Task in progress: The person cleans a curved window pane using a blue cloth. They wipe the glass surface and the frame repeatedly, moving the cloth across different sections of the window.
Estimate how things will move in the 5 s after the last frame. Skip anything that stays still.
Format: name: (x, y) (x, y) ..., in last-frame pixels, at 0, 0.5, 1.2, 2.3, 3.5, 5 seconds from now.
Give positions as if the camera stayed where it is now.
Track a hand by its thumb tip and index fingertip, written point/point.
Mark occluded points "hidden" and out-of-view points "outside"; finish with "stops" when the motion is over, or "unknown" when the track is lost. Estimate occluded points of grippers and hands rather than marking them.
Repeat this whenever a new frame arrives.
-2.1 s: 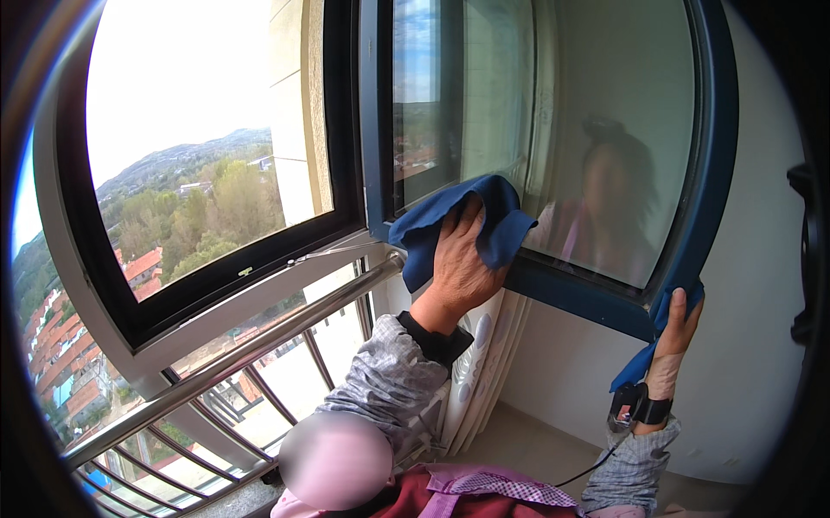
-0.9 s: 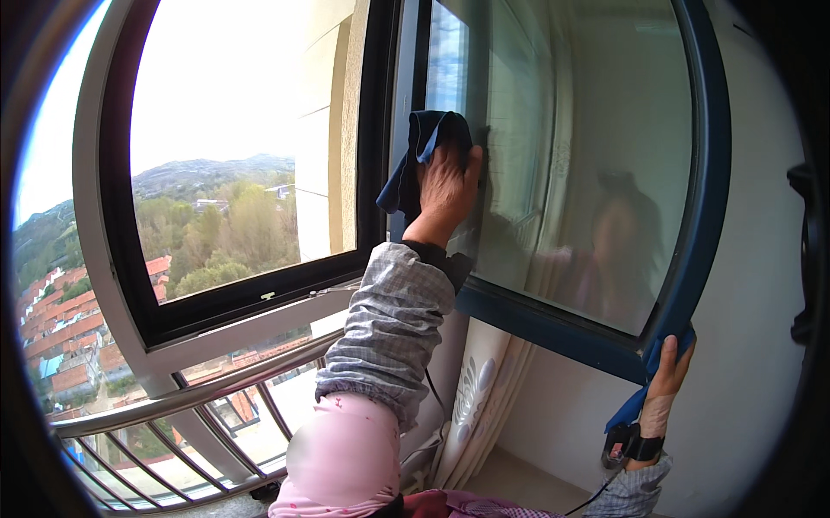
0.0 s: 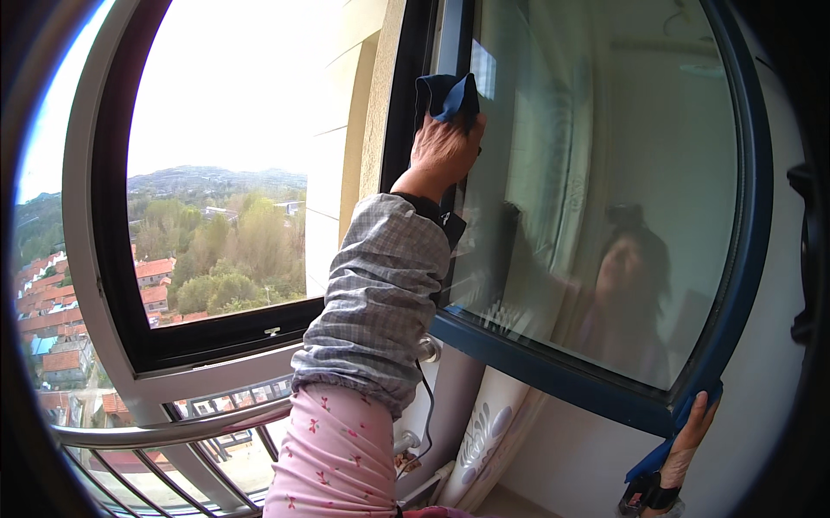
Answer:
blue cloth: (447, 98) (458, 30) (502, 24) (681, 55) (548, 26) (704, 146)
blue-framed window sash: (599, 201) (607, 193) (599, 175) (608, 166) (602, 175) (615, 154)
left hand: (482, 119)/(468, 111) (518, 33)/(498, 24) (583, 33)/(559, 20) (718, 88)/(708, 71) (587, 39)/(576, 34) (738, 184)/(738, 152)
right hand: (704, 394)/(714, 376) (703, 407)/(714, 395) (695, 399)/(707, 385) (695, 395)/(701, 375) (700, 398)/(712, 380) (685, 387)/(694, 371)

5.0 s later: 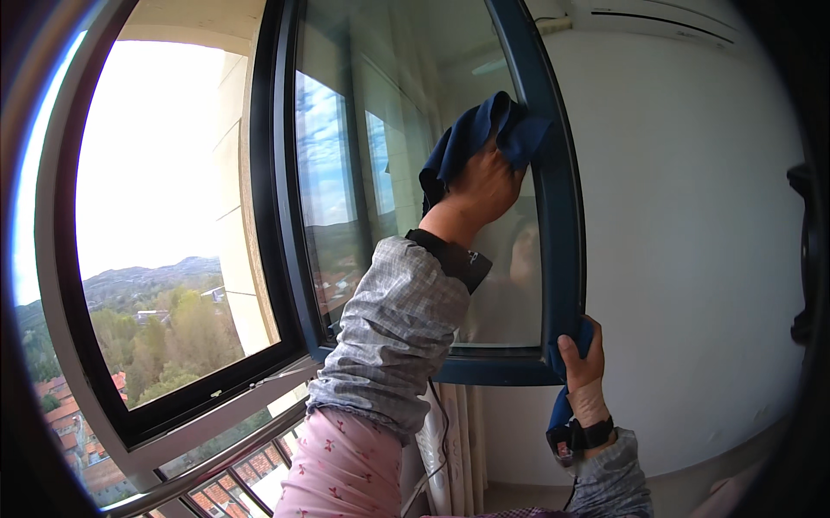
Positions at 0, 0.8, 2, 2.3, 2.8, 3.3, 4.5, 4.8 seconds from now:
blue cloth: (482, 137) (470, 146) (484, 225) (322, 224) (382, 136) (375, 131) (299, 148) (366, 91)
blue-framed window sash: (421, 175) (424, 177) (418, 182) (422, 190) (418, 187) (424, 195) (434, 190) (426, 182)
left hand: (530, 150)/(524, 123) (518, 168)/(516, 139) (517, 242)/(510, 203) (377, 211)/(362, 203) (428, 133)/(409, 102) (434, 127)/(425, 113) (339, 125)/(331, 122) (424, 77)/(406, 65)
right hand: (562, 335)/(579, 317) (563, 335)/(577, 318) (566, 336)/(581, 315) (568, 334)/(585, 312) (569, 334)/(584, 312) (571, 336)/(586, 315) (579, 335)/(595, 313) (575, 339)/(597, 317)

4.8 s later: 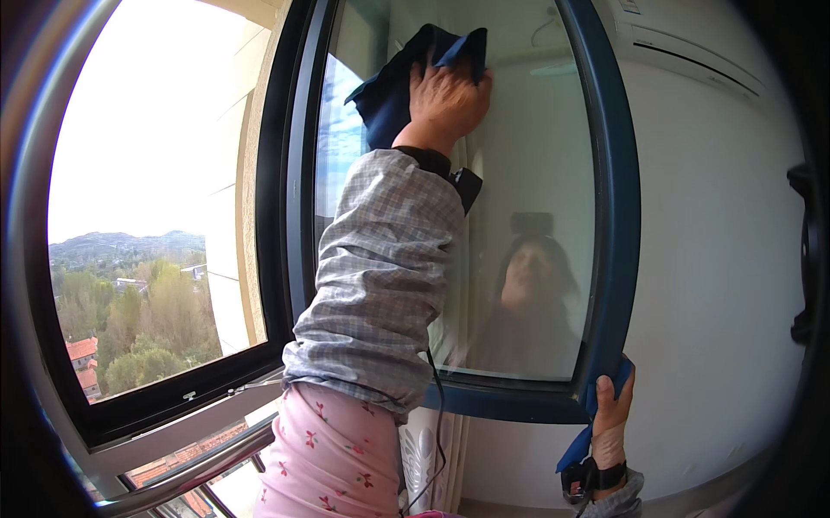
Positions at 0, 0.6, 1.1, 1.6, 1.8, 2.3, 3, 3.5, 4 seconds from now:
blue cloth: (412, 75) (325, 108) (483, 90) (372, 93) (463, 82) (346, 109) (542, 177) (538, 182) (546, 254)
blue-framed window sash: (460, 188) (462, 193) (457, 192) (458, 198) (459, 195) (458, 194) (458, 191) (459, 190) (453, 223)
left hand: (483, 72)/(459, 57) (372, 96)/(362, 98) (509, 112)/(501, 83) (442, 92)/(423, 75) (492, 98)/(478, 64) (410, 91)/(390, 84) (571, 204)/(586, 166) (572, 199)/(586, 170) (573, 288)/(595, 254)
right hand: (604, 376)/(618, 353) (606, 374)/(616, 352) (607, 373)/(619, 349) (608, 372)/(618, 351) (608, 374)/(620, 349) (603, 374)/(614, 351) (593, 372)/(601, 351) stops

